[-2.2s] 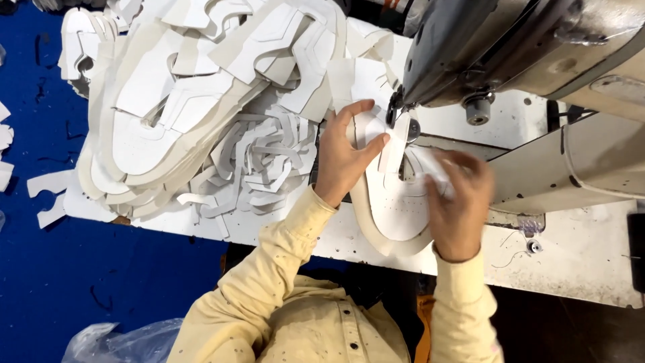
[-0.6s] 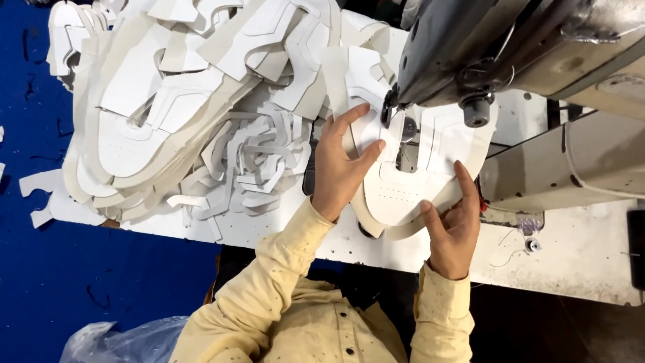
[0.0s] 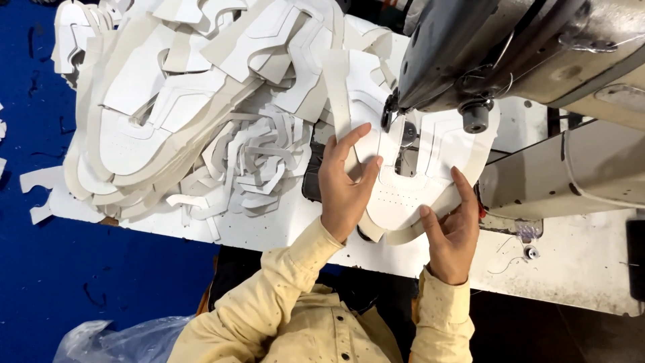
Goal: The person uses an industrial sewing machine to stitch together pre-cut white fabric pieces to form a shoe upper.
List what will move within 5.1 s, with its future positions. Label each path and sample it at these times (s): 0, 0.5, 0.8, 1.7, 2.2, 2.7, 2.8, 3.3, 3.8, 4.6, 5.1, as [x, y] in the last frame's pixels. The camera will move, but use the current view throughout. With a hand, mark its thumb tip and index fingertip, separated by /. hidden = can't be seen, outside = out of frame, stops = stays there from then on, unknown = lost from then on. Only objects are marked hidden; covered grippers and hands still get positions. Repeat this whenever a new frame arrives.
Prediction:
white shoe upper with beige edge: [405, 178] [403, 174] [405, 161] [390, 136] [385, 138] [363, 139] [362, 137] [378, 139] [378, 132] [389, 155] [388, 147]
left hand: [377, 159]/[367, 127] [376, 151]/[366, 117] [379, 141]/[366, 105] [368, 145]/[356, 101] [368, 148]/[353, 106] [370, 203]/[352, 154] [370, 202]/[351, 153] [340, 214]/[344, 184] [343, 135]/[332, 110] [375, 188]/[370, 169] [371, 180]/[370, 156]
right hand: [421, 208]/[454, 171] [420, 203]/[453, 166] [425, 191]/[455, 153] [597, 208]/[613, 189] [582, 227]/[640, 206] [595, 221]/outside [592, 220]/outside [600, 225]/outside [589, 223]/outside [423, 203]/[419, 186] [406, 199]/[405, 188]

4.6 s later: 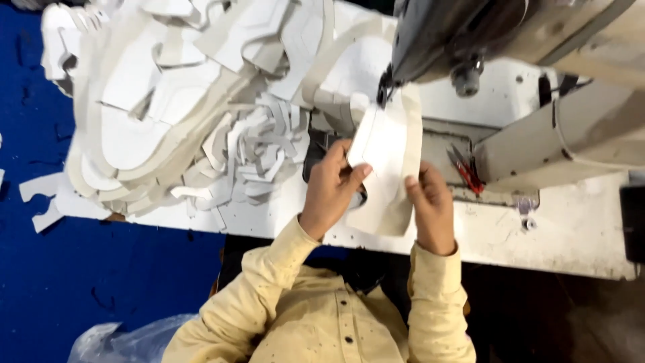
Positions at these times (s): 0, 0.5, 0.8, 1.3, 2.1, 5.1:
white shoe upper with beige edge: [381, 131] [379, 123] [380, 121] [379, 110] [381, 97] [364, 31]
left hand: [368, 164]/[362, 146] [364, 156]/[362, 133] [366, 144]/[365, 120] [367, 122]/[368, 104] [375, 148]/[360, 117] [367, 53]/[375, 70]
right hand: [417, 177]/[412, 161] [400, 174]/[398, 164] [403, 163]/[401, 156] [408, 143]/[404, 138] [398, 132]/[392, 130] unknown

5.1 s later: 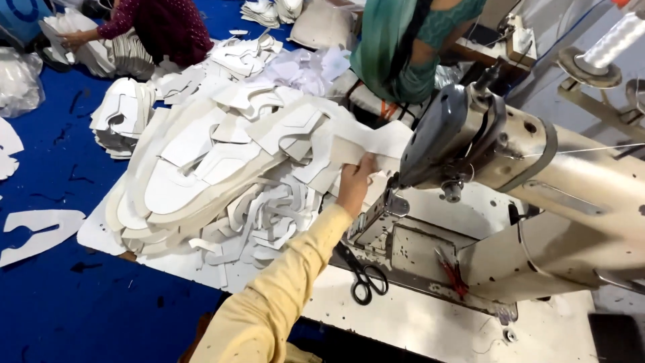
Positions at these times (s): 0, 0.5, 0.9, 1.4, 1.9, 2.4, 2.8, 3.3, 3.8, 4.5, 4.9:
white shoe upper with beige edge: [371, 149] [364, 183] stops
white shoe upper with beige edge: [198, 161] [198, 161] [207, 158] [242, 154] [203, 142] [310, 256] [366, 284] [360, 268] [360, 274] [363, 271] [356, 268]
left hand: [370, 164]/[374, 177] [255, 176]/[230, 158] [193, 165]/[156, 158] [227, 162]/[217, 140] [183, 150]/[182, 129] [260, 260]/[271, 219] [334, 292]/[339, 271] [339, 285]/[341, 268] [335, 285]/[338, 267] [339, 289]/[337, 261] [340, 297]/[341, 274]

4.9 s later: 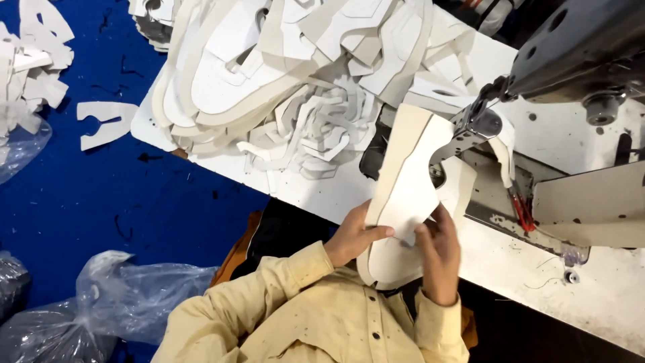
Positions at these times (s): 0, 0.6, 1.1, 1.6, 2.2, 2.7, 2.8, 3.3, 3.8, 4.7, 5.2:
white shoe upper with beige edge: [415, 202] [412, 205] [416, 190] [423, 193] [422, 186] [425, 189] [426, 189] [425, 186] [424, 184] [423, 195] [432, 194]
small curved white fabric strip: hidden hidden [338, 104] [428, 181] [376, 184] [361, 155] [361, 154] [371, 155] [381, 147] [386, 148] [399, 169]
left hand: [391, 230]/[393, 204] [356, 143]/[356, 123] [344, 132]/[347, 122] [347, 154]/[340, 158] [383, 195]/[376, 197] [372, 184]/[362, 185] [372, 183]/[362, 185] [378, 186]/[367, 187] [384, 184]/[378, 181] [393, 189]/[397, 163] [401, 204]/[407, 185]
right hand: [421, 225]/[432, 203] [401, 213]/[409, 204] [405, 210]/[418, 202] [416, 208]/[429, 198] [418, 206]/[432, 196] [422, 207]/[437, 200] [423, 208]/[437, 200] [420, 206]/[433, 197] [419, 204]/[432, 194] [420, 212]/[433, 201] [418, 213]/[431, 202]

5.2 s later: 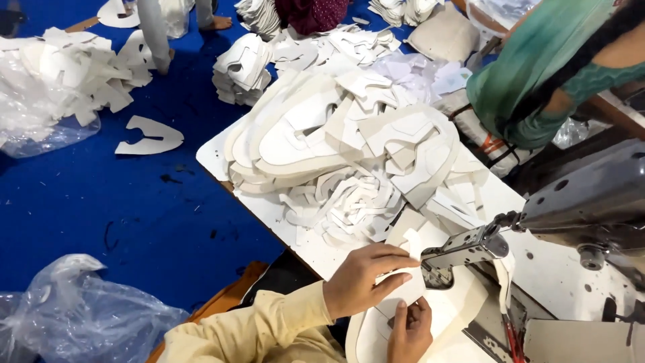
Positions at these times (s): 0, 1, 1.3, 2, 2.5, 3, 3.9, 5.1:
small curved white fabric strip: [413, 247] [416, 281] [415, 282] [414, 287] [414, 287] [413, 286] [409, 284] [403, 280]
left hand: [408, 277]/[417, 262] [404, 304]/[415, 297] [403, 306]/[414, 299] [404, 309]/[413, 303] [403, 309]/[413, 303] [403, 310]/[413, 304] [402, 304]/[415, 296] [402, 282]/[394, 282]

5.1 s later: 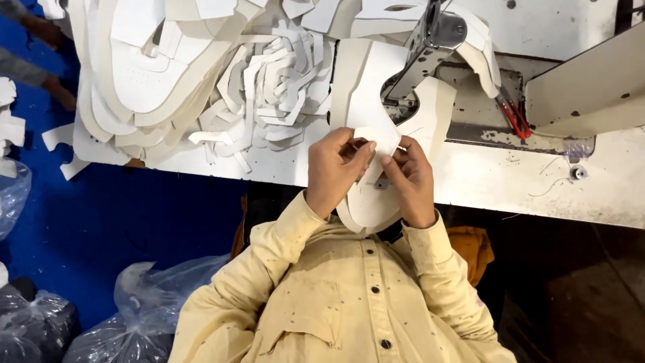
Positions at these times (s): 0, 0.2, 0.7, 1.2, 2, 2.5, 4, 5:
white shoe upper with beige edge: [388, 131] [384, 132] [379, 127] [377, 128] [376, 128] [377, 130] [380, 132] [397, 76]
small curved white fabric strip: [377, 139] [373, 145] [370, 147] [369, 147] [367, 148] [368, 149] [367, 151] [377, 82]
left hand: [372, 146]/[365, 150] [361, 142]/[332, 116] [361, 137]/[354, 126] [357, 136]/[356, 131] [356, 135]/[356, 130] [360, 139]/[359, 136] [359, 139]/[353, 141] [412, 47]/[410, 8]
right hand: [387, 157]/[388, 139] [384, 159]/[388, 143] [383, 159]/[387, 145] [381, 159]/[384, 150] [382, 159]/[383, 151] [382, 162]/[385, 156] [378, 164]/[380, 160] [392, 89]/[382, 90]

